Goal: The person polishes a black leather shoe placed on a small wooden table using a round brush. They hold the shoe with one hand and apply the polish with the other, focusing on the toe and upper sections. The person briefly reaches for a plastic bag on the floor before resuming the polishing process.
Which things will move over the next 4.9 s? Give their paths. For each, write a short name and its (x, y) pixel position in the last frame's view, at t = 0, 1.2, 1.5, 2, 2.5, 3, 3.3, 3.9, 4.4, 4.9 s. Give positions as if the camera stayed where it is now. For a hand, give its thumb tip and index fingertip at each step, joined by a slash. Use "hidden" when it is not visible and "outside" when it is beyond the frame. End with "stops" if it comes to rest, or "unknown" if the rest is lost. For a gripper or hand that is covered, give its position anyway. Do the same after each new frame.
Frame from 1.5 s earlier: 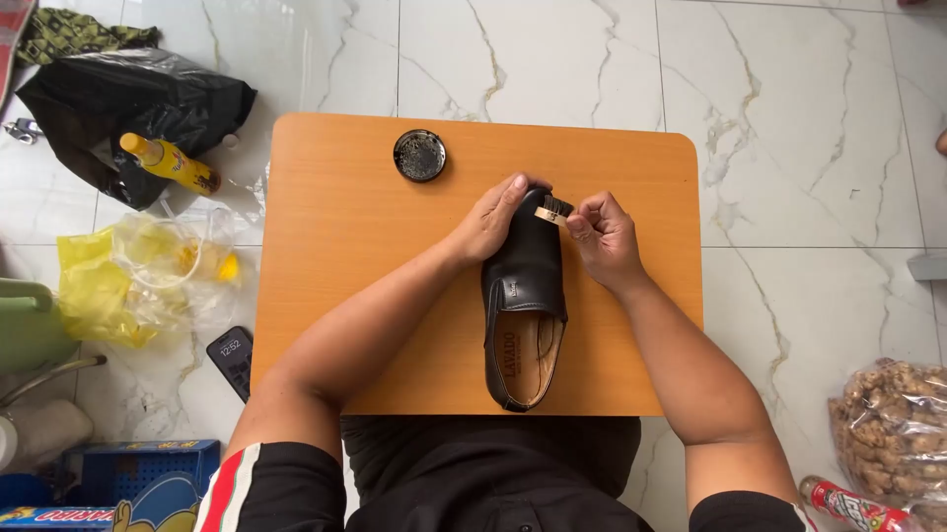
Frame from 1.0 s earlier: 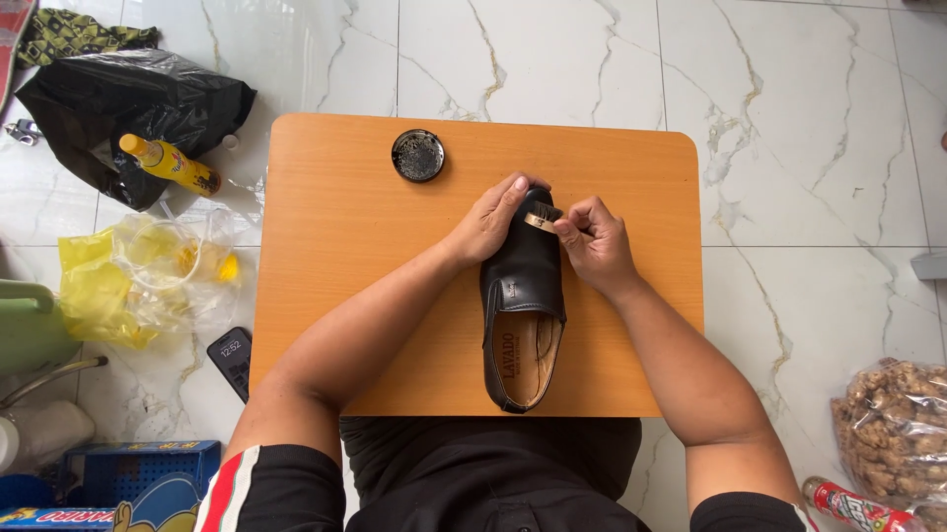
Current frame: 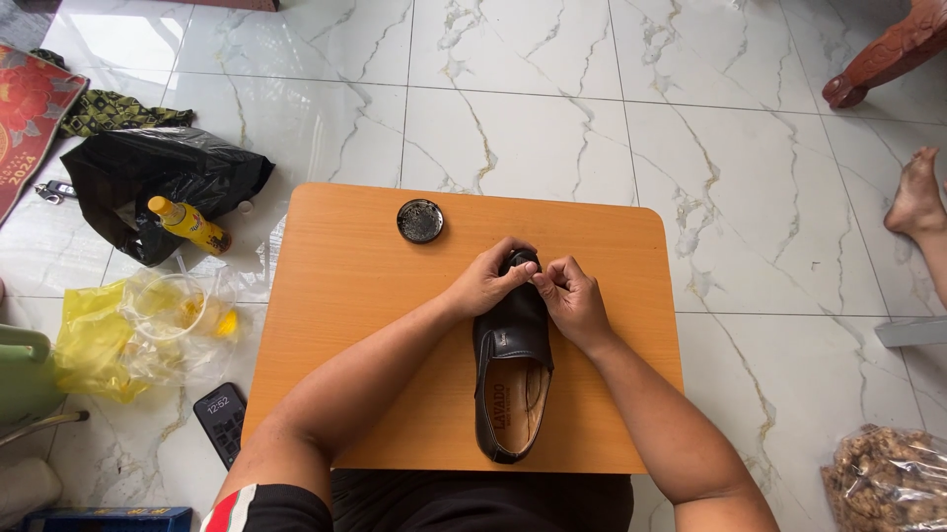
left hand: (533, 265)/(535, 253) (531, 263)/(533, 254) (532, 267)/(534, 253) (531, 271)/(533, 252) (534, 271)/(533, 254) (517, 241)/(532, 256) (511, 246)/(533, 252) (534, 276)/(537, 252) stops
right hand: (535, 273)/(548, 283) (534, 274)/(547, 278) (534, 275)/(546, 278) (534, 279)/(545, 275) (541, 274)/(547, 271) (534, 282)/(540, 274) (530, 287)/(540, 273) (578, 249)/(587, 243) (572, 252)/(588, 247) (579, 257)/(576, 254)

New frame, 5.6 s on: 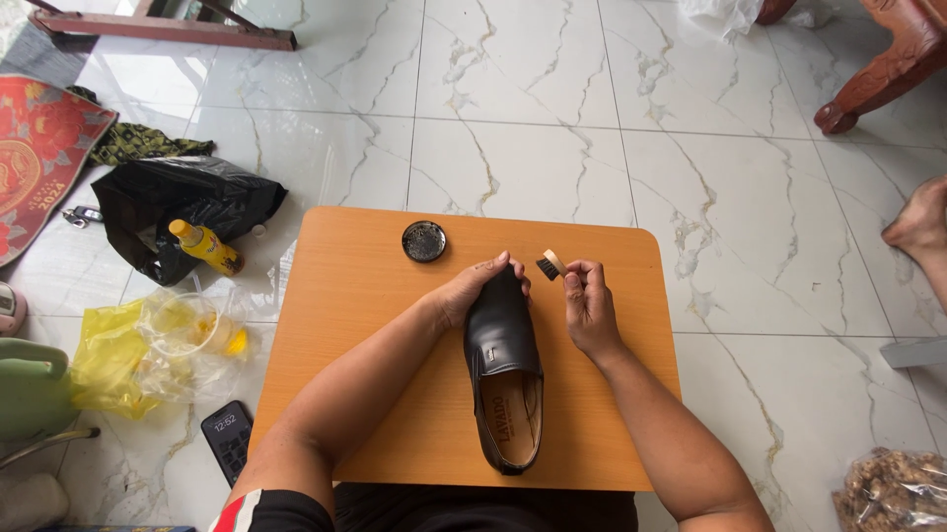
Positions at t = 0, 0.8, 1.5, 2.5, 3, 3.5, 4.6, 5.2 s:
black leather shoe: (503, 366) (502, 367) (500, 376) (502, 376) (500, 378) (496, 382) (499, 410) (498, 393)
left hand: (507, 252)/(523, 273) (504, 238)/(523, 273) (521, 258)/(515, 283) (518, 263)/(526, 279) (516, 263)/(524, 278) (522, 266)/(525, 280) (516, 300)/(529, 310) (520, 282)/(523, 291)
right hand: (572, 276)/(567, 272) (568, 279)/(564, 272) (561, 285)/(559, 276) (528, 311)/(528, 296) (524, 314)/(539, 317) (532, 349)/(561, 359) (541, 370)/(564, 386) (524, 324)/(549, 351)

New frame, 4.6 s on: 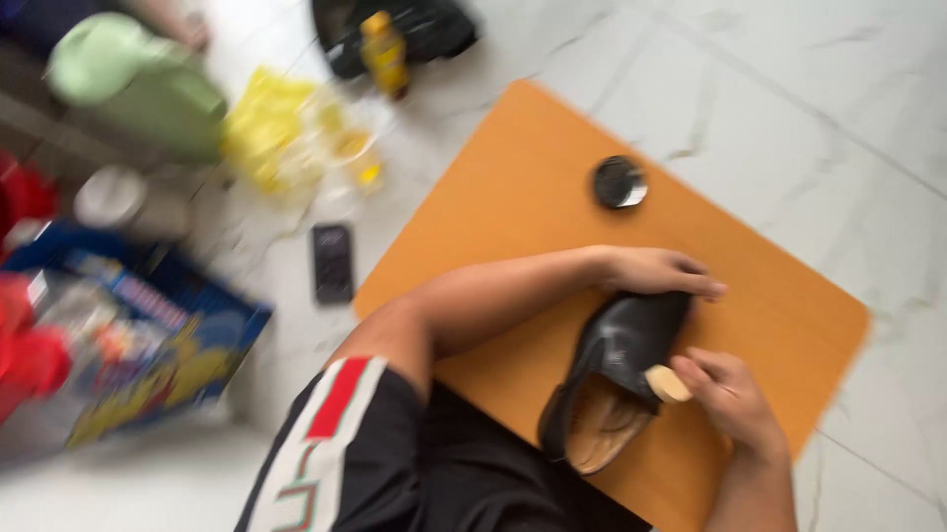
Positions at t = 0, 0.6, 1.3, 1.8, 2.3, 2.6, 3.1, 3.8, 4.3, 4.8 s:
black leather shoe: (616, 377) (624, 361) (629, 363) (628, 361) (624, 360) (623, 360) (625, 361) (620, 361) (621, 360) (612, 366)
left hand: (717, 288)/(706, 301) (725, 269)/(716, 279) (728, 273)/(727, 273) (725, 268)/(725, 270) (719, 271)/(721, 264) (716, 268)/(716, 266) (719, 270)/(718, 269) (715, 270)/(714, 267) (715, 267)/(714, 267) (704, 271)/(707, 270)
right hand: (680, 365)/(695, 394) (708, 319)/(719, 360) (699, 336)/(725, 374) (688, 338)/(712, 376) (684, 357)/(715, 389) (694, 331)/(710, 368) (683, 343)/(711, 378) (672, 344)/(695, 374) (687, 333)/(718, 366) (677, 328)/(698, 367)

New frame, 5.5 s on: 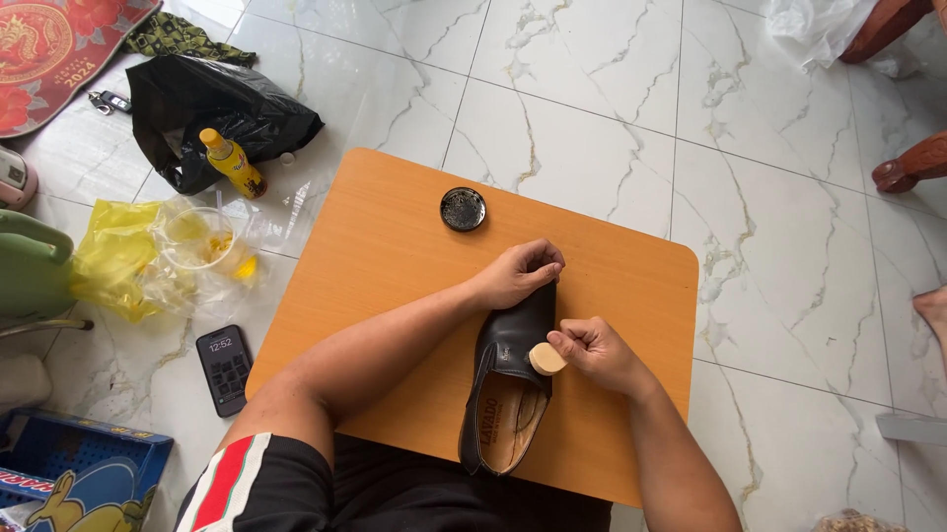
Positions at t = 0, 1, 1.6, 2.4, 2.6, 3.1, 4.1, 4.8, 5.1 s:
plastic drink cup in clear bag: (201, 253) (201, 253) (210, 263) (99, 513) outside outside outside outside outside
left hand: (556, 268)/(559, 268) (213, 232)/(104, 173) (239, 245)/(174, 212) outside/(153, 386) outside/(227, 481) outside outside outside outside
right hand: (550, 336)/(578, 361) (576, 304)/(592, 329) (571, 303)/(587, 327) stops

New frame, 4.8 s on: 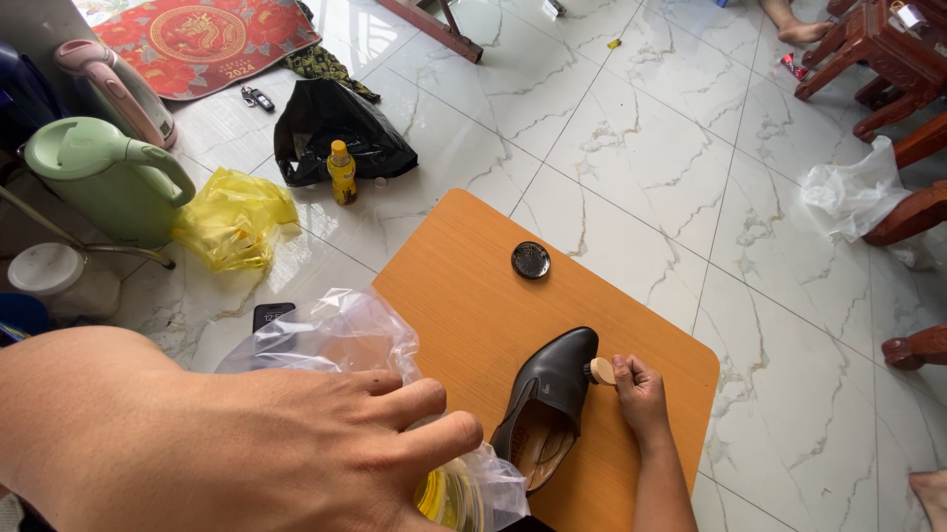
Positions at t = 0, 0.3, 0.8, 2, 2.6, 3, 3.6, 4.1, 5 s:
plastic drink cup in clear bag: (447, 488) (444, 489) (438, 476) (293, 176) (313, 209) (318, 216) (326, 217) stops
left hand: (363, 527)/outside (359, 525)/outside (347, 524)/outside (316, 182)/(295, 115) (335, 210)/(300, 174) (346, 211)/(291, 176) (572, 326)/(569, 299) (614, 323)/(599, 327) (619, 319)/(603, 339)
right hand: (616, 360)/(621, 387) (617, 361)/(623, 387) (618, 360)/(620, 386) (609, 357)/(612, 384) (613, 361)/(613, 383) (612, 356)/(617, 386) (627, 350)/(624, 362) (623, 351)/(611, 376) (596, 358)/(592, 377)

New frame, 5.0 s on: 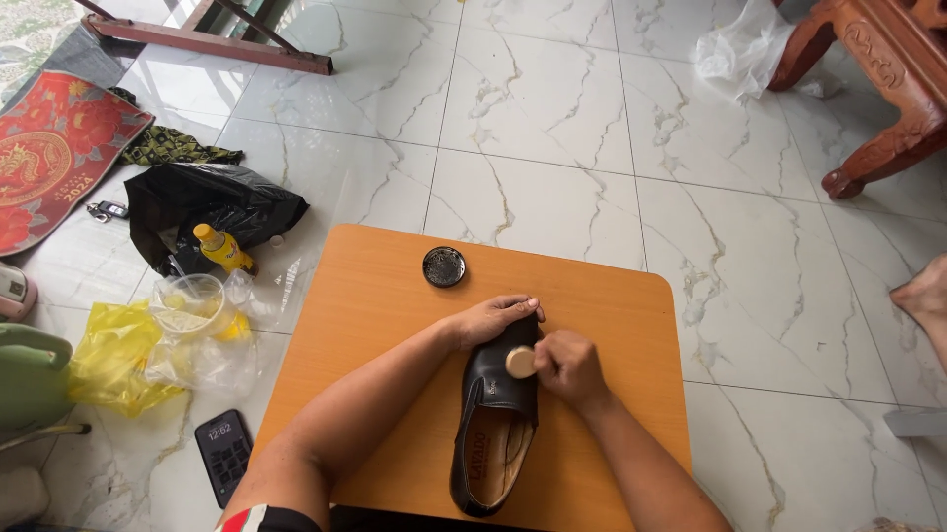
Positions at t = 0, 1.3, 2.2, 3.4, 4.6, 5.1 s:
right hand: (535, 343)/(541, 362) (555, 323)/(563, 348) (560, 313)/(571, 339) (566, 315)/(572, 338) (564, 310)/(574, 337) (567, 317)/(580, 345)

